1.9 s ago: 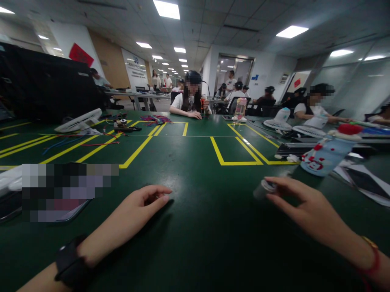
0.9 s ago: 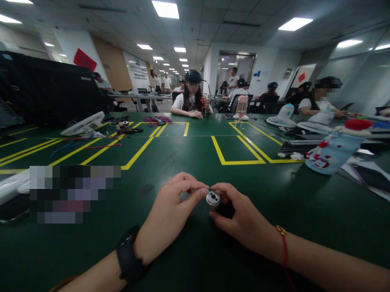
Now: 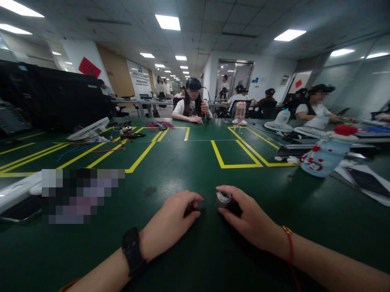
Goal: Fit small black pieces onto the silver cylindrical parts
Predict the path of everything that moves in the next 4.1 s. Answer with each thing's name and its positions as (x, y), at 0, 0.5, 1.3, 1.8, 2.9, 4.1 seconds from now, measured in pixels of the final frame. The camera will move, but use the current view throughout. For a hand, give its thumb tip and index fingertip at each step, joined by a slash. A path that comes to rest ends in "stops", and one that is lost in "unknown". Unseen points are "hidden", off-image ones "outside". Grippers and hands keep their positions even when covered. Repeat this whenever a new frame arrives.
silver cylindrical motor: (222, 200) (302, 194) (302, 194) (301, 194) (300, 193) (214, 203)
small black ring piece: (202, 210) (203, 209) (271, 194) (308, 185) hidden hidden
left hand: (199, 212)/(206, 203) (173, 197)/(176, 194) (177, 198)/(179, 196) (179, 199)/(180, 195) (178, 201)/(180, 198) (214, 195)/(219, 196)
right hand: (225, 210)/(218, 188) (298, 196)/(301, 184) (263, 183)/(258, 181) (311, 185)/(310, 184) (308, 192)/(303, 177) (212, 217)/(212, 192)

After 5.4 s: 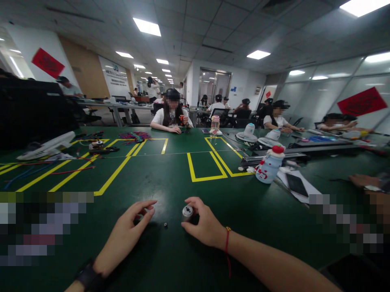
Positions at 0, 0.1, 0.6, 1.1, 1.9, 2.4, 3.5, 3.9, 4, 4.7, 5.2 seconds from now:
silver cylindrical motor: (187, 214) (187, 214) (203, 202) (236, 194) (237, 196) (237, 196) (237, 196) (237, 196) (236, 196) (175, 221) (177, 223)
small black ring piece: (165, 225) (165, 225) (165, 225) (165, 225) hidden hidden hidden hidden hidden (175, 219) (177, 220)
left hand: (155, 211)/(158, 202) (155, 211)/(158, 202) (156, 212)/(158, 204) (155, 212)/(158, 204) (150, 213)/(156, 209) (150, 213)/(154, 211) (149, 214)/(154, 213) (149, 215)/(154, 213) (149, 215)/(154, 213) (149, 214)/(155, 212) (164, 214)/(168, 216)
right hand: (185, 227)/(187, 201) (185, 227)/(187, 201) (201, 210)/(199, 193) (230, 192)/(233, 186) (167, 226)/(167, 226) (236, 187)/(241, 188) (238, 188)/(238, 189) (238, 191)/(237, 190) (239, 193)/(237, 186) (177, 230)/(173, 219) (177, 234)/(174, 215)

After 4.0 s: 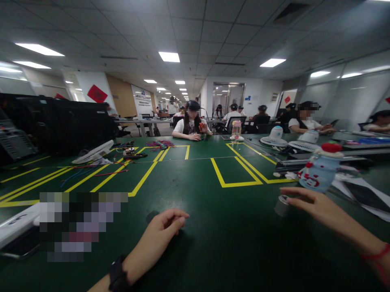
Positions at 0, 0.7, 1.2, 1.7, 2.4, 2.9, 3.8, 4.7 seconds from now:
silver cylindrical motor: (283, 205) (214, 228) (217, 231) (274, 207) (299, 209) (299, 209) hidden (214, 229)
small black ring piece: hidden (215, 225) (217, 227) (202, 239) hidden hidden hidden (215, 226)
left hand: (185, 218)/(189, 218) (186, 217)/(190, 216) (204, 217)/(208, 220) (182, 221)/(188, 215) (175, 223)/(181, 223) (180, 225)/(185, 228) (181, 227)/(185, 231) (209, 217)/(214, 223)
right hand: (289, 200)/(282, 192) (221, 240)/(214, 225) (220, 246)/(213, 221) (271, 210)/(270, 194) (204, 237)/(201, 235) (304, 198)/(305, 198) unknown

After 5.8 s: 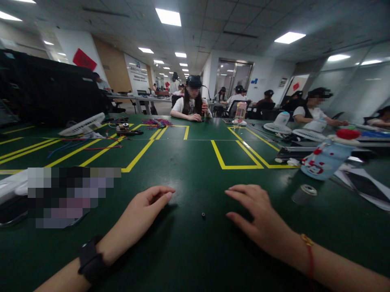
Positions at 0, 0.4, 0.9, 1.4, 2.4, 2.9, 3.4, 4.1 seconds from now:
silver cylindrical motor: (304, 195) (304, 195) (304, 195) (303, 195) (221, 209) (271, 198) (300, 200) (300, 200)
small black ring piece: (203, 215) hidden hidden hidden (221, 205) (204, 216) (204, 216) hidden
left hand: (173, 193)/(176, 192) (176, 198)/(179, 197) (178, 199)/(179, 199) (177, 201)/(180, 199) (203, 200)/(208, 203) (177, 195)/(181, 191) (176, 194)/(179, 191) (179, 197)/(181, 195)
right hand: (233, 215)/(227, 193) (276, 178)/(275, 176) (309, 182)/(309, 185) (304, 190)/(305, 183) (219, 223)/(214, 204) (266, 203)/(266, 185) (223, 219)/(218, 198) (304, 187)/(307, 188)

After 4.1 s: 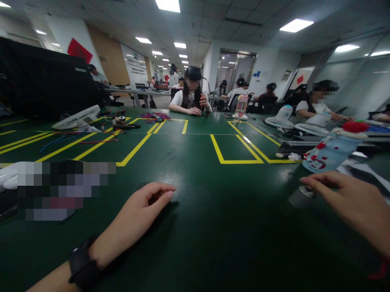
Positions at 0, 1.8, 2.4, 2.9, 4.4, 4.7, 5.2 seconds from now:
silver cylindrical motor: (302, 197) (303, 199) (208, 209) (215, 205) (304, 195) (304, 195) (268, 191)
left hand: (174, 191)/(177, 190) (175, 193)/(178, 193) (186, 195)/(189, 190) (202, 205)/(206, 206) (175, 195)/(178, 196) stops
right hand: (306, 182)/(309, 183) (305, 203)/(309, 188) (210, 225)/(207, 191) (218, 218)/(212, 194) (304, 176)/(305, 181) (307, 181)/(309, 185) (271, 196)/(264, 173)

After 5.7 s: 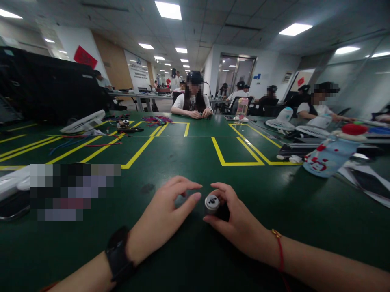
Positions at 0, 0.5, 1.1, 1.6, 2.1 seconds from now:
left hand: (199, 195)/(203, 191) (211, 198)/(216, 196) (207, 199)/(211, 193) (234, 205)/(234, 205) (212, 194)/(217, 196)
right hand: (210, 220)/(213, 186) (211, 217)/(209, 195) (221, 224)/(217, 189) (238, 205)/(224, 185) (212, 221)/(208, 198)

